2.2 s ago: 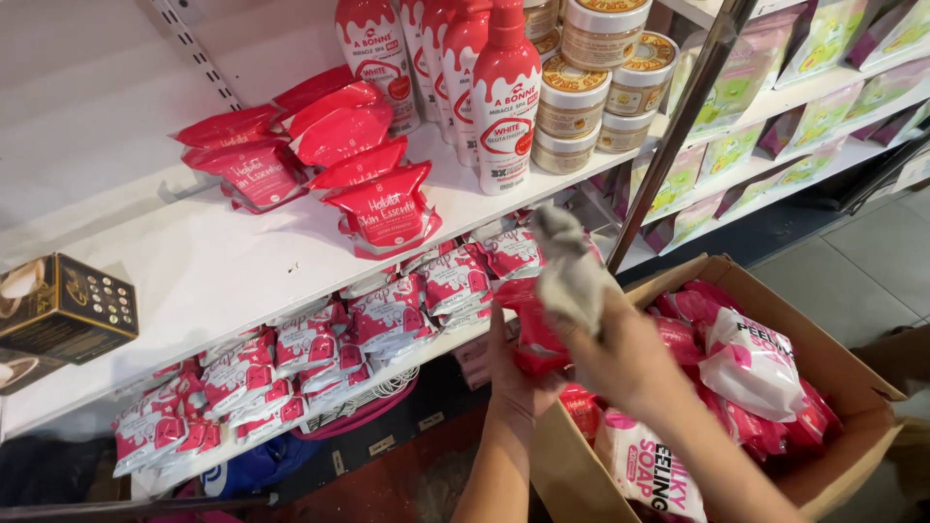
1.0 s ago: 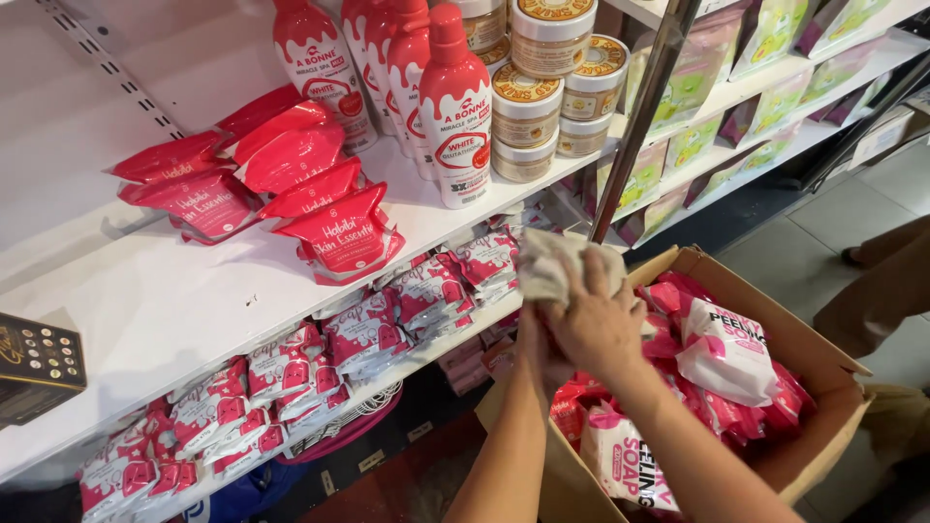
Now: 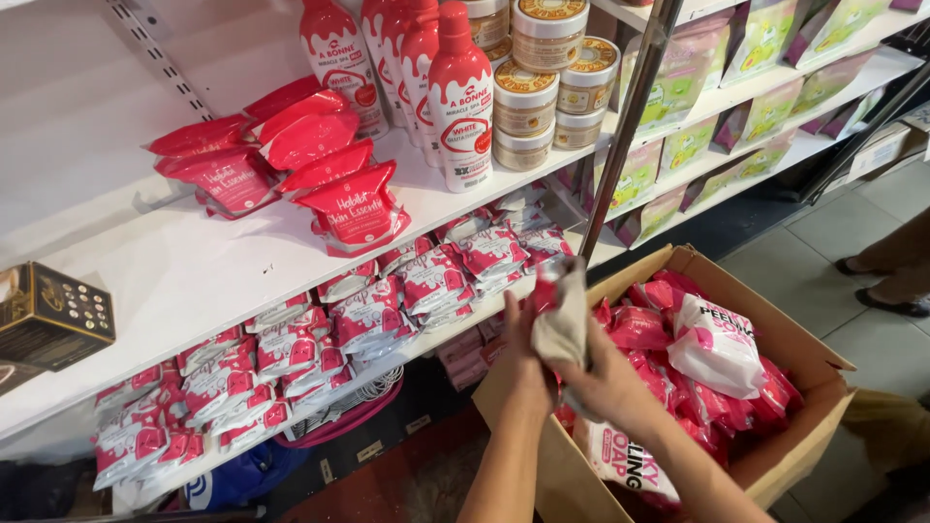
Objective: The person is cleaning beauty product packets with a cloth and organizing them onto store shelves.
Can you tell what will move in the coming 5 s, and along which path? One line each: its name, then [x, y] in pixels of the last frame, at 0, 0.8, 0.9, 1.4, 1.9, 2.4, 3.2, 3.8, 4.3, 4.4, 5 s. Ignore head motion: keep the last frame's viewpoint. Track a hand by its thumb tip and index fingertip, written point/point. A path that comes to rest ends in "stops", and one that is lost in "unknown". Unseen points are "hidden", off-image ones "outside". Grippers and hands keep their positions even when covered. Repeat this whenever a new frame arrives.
grey cleaning cloth: [562, 317] [645, 313] [640, 298] [550, 329] [535, 330] [594, 354] [325, 294] [267, 242] [270, 221] [266, 227] [379, 307]
red Habibi soap packet: [538, 302] [540, 342] [534, 341] [508, 330] [495, 317] [484, 355] [249, 293] [219, 214] [224, 199] [223, 200] [228, 192]
red Habibi soap packet: [353, 211] [353, 211] [353, 211] [353, 211] [353, 211] [353, 211] [353, 211] [353, 211] [353, 211] [353, 211] [371, 216]
left hand: [506, 297]/[548, 287] [521, 341]/[522, 329] [514, 337]/[516, 331] [516, 338]/[509, 332] [503, 337]/[511, 326] [458, 346]/[471, 346] [260, 318]/[266, 310] [226, 238]/[193, 228] [229, 226]/[196, 223] [230, 226]/[191, 224] [377, 302]/[325, 269]
right hand: [561, 361]/[563, 315] [633, 310]/[632, 302] [621, 314]/[622, 300] [547, 310]/[560, 294] [530, 367]/[543, 331] [588, 335]/[594, 347] [314, 322]/[321, 292] [278, 292]/[270, 234] [274, 273]/[271, 222] [275, 274]/[270, 225] [394, 347]/[370, 297]

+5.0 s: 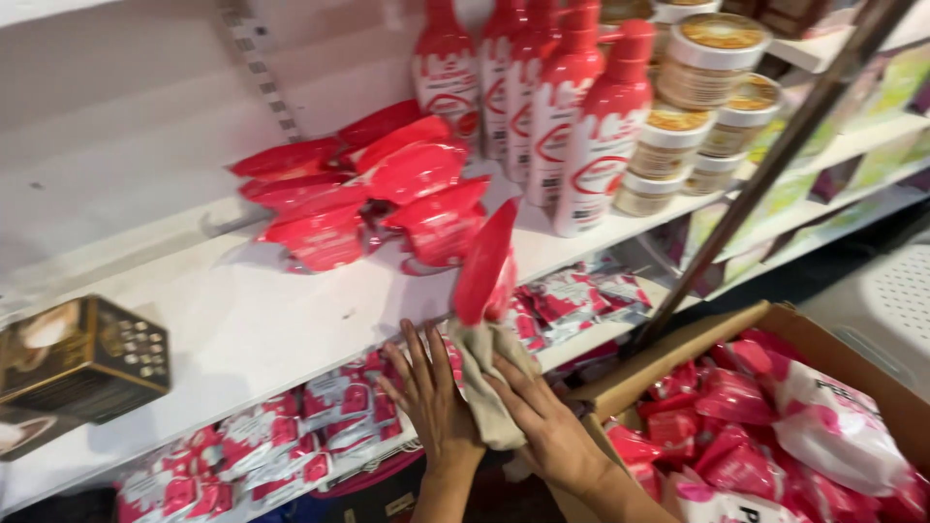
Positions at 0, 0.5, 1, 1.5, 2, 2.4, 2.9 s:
grey cleaning cloth: [491, 378] [553, 318] [592, 260] [586, 249] [500, 259] [544, 280] [789, 329]
red Habibi soap packet: [487, 269] [532, 212] [528, 209] [532, 220] [448, 251] stops
left hand: [477, 365]/[424, 325] [528, 256]/[503, 207] [496, 238]/[476, 214] [540, 255]/[498, 220] [464, 284]/[417, 265] [484, 292]/[403, 274] [692, 354]/[665, 301]
right hand: [506, 426]/[485, 366] [505, 298]/[487, 275] [579, 284]/[584, 251] [557, 258]/[585, 228] [488, 278]/[509, 234] [549, 309]/[557, 249] [799, 355]/[811, 303]

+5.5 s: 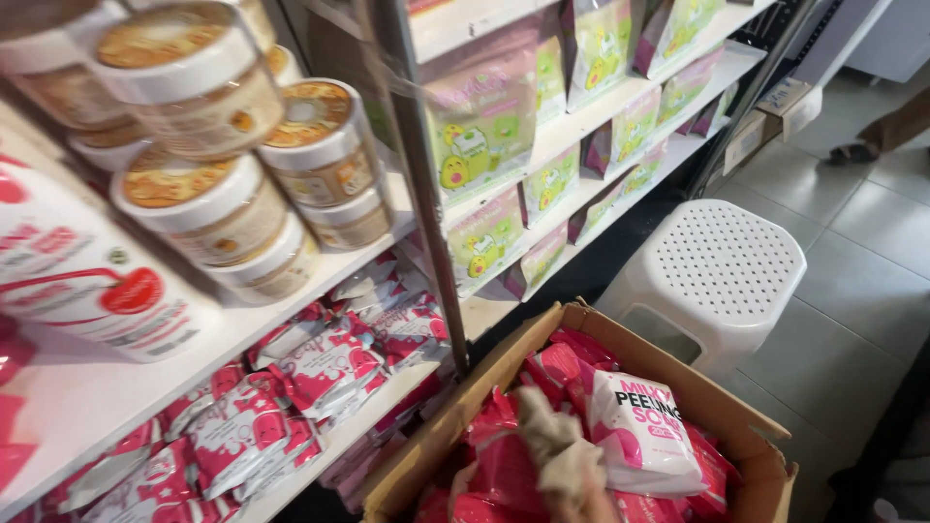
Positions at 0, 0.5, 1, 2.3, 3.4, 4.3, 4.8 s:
grey cleaning cloth: [558, 450] [525, 460] [516, 522] [443, 380] [327, 497] [456, 472] outside
pink Habibi soap packet: hidden outside outside outside [224, 512] outside outside
right hand: [581, 514]/[580, 487] [509, 462]/[509, 471] outside/[508, 506] [432, 400]/[470, 386] outside/[349, 449] [463, 467]/[475, 412] [462, 517]/[469, 476]

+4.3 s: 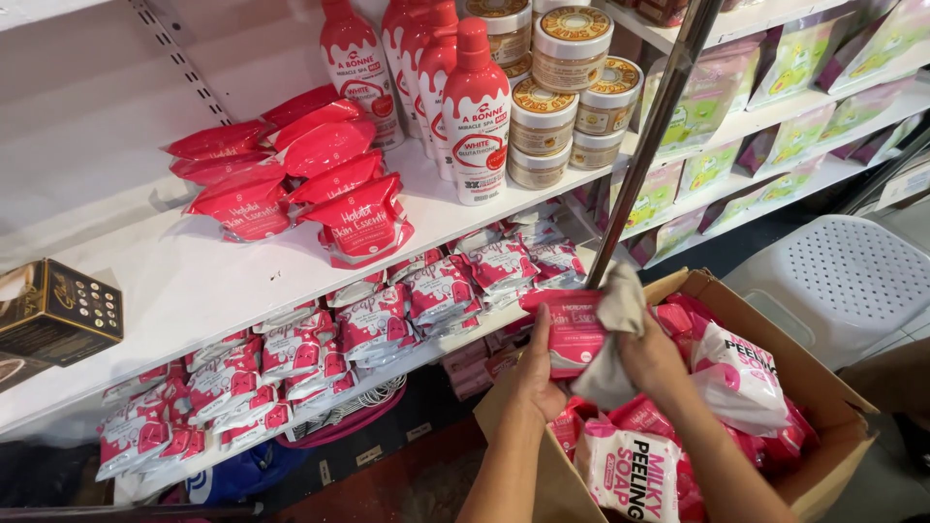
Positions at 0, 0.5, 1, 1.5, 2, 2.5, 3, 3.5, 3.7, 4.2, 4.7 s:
grey cleaning cloth: [615, 331] [662, 360] [611, 326] [620, 336] [631, 377] [497, 320] [257, 298] [261, 274] [259, 270] [264, 304] [576, 339]
pink Habibi soap packet: [570, 331] [592, 337] [560, 330] [574, 349] [560, 332] [416, 316] [206, 249] [213, 227] [209, 228] [223, 221] [223, 221]
left hand: [543, 308]/[580, 316] [580, 338]/[584, 317] [534, 308]/[588, 315] [547, 322]/[578, 339] [552, 333]/[551, 312] [415, 351]/[407, 322] [232, 282]/[218, 261] [229, 265]/[178, 244] [223, 266]/[178, 251] [227, 284]/[164, 257] [484, 353]/[473, 305]
right hand: [624, 326]/[634, 301] [634, 338]/[632, 328] [591, 369]/[615, 321] [629, 312]/[632, 306] [612, 356]/[605, 348] [478, 338]/[480, 317] [289, 342]/[253, 279] [256, 337]/[249, 272] [248, 334]/[248, 273] [286, 359]/[262, 299] [565, 397]/[572, 328]

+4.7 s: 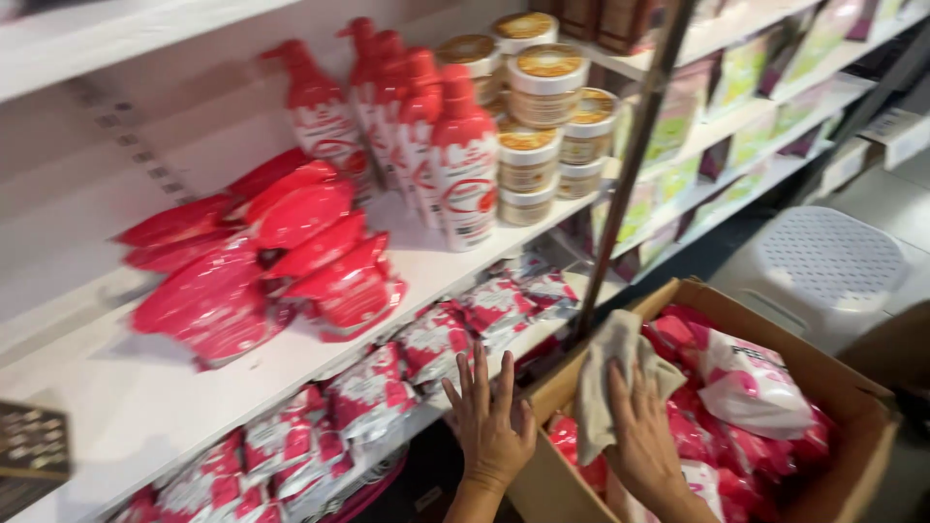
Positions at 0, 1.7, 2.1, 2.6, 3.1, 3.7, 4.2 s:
grey cleaning cloth: [616, 370] hidden [693, 387] [672, 431] [671, 390] [626, 384] [590, 408]
pink Habibi soap packet: hidden hidden [644, 405] [601, 385] [592, 417] [592, 417] [538, 393]
left hand: [522, 402]/[505, 350] [620, 359]/[626, 355] [612, 384]/[622, 387] [556, 402]/[595, 388] [539, 410]/[605, 402] [533, 406]/[593, 402] [557, 396]/[572, 367]

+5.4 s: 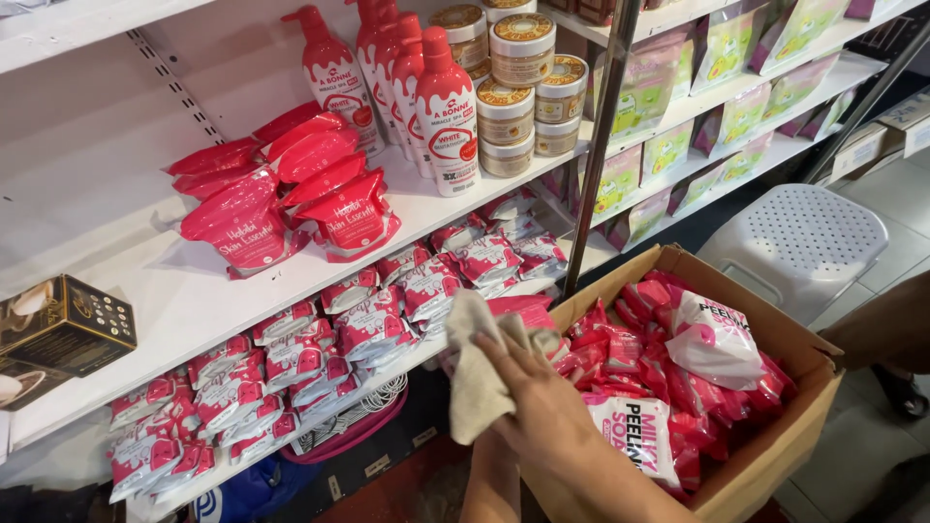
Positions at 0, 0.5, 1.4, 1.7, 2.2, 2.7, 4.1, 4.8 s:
grey cleaning cloth: [480, 363] [572, 314] [596, 323] [459, 345] [440, 354] [293, 309] [302, 288] [305, 295]
pink Habibi soap packet: [520, 317] [519, 338] [506, 335] [439, 340] [328, 349] [226, 270] [256, 250] [258, 257]
left hand: [492, 322]/[538, 307] [482, 333]/[532, 322] [459, 326]/[521, 313] [432, 334]/[481, 314] [288, 358]/[331, 334] [257, 279]/[194, 279] [269, 263]/[247, 259] [273, 283]/[214, 278]
right hand: [501, 410]/[490, 328] [567, 292]/[579, 267] [582, 290]/[589, 296] [469, 360]/[469, 301] [436, 322]/[434, 329] [319, 347]/[299, 291] [325, 336]/[295, 280] [327, 346]/[299, 284]

